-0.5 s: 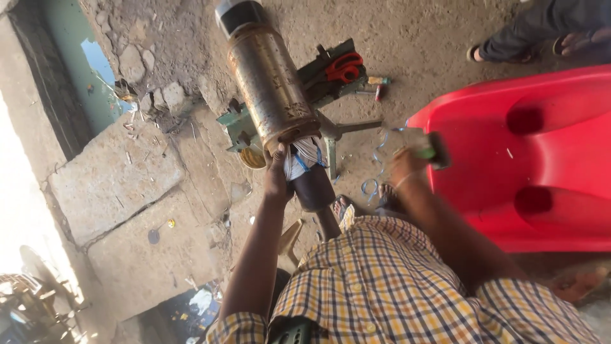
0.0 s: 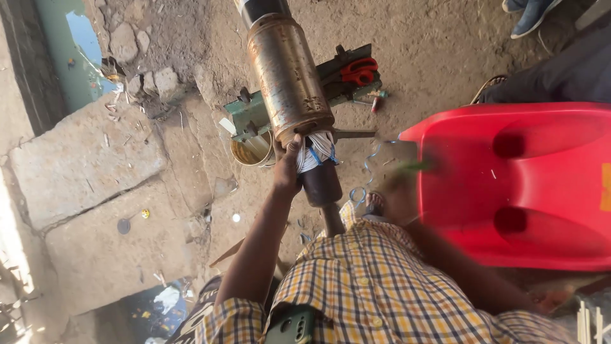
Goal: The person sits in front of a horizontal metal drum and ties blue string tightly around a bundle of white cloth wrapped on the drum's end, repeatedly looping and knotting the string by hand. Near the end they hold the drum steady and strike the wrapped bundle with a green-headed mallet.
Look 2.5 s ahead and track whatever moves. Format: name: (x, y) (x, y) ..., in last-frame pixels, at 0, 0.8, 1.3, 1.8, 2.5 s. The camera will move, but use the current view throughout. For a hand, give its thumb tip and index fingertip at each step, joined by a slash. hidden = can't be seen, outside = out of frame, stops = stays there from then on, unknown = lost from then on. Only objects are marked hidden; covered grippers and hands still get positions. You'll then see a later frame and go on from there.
mallet with green handle: (418, 166) (382, 142) (382, 145) (492, 75) (490, 106)
left hand: (294, 139)/(286, 128) (305, 134)/(291, 120) (306, 132)/(290, 119) (304, 135)/(296, 124) (308, 135)/(301, 125)
right hand: (396, 172)/(400, 162) (385, 158)/(388, 142) (368, 151)/(372, 155) (436, 104)/(432, 112) (423, 131)/(427, 132)

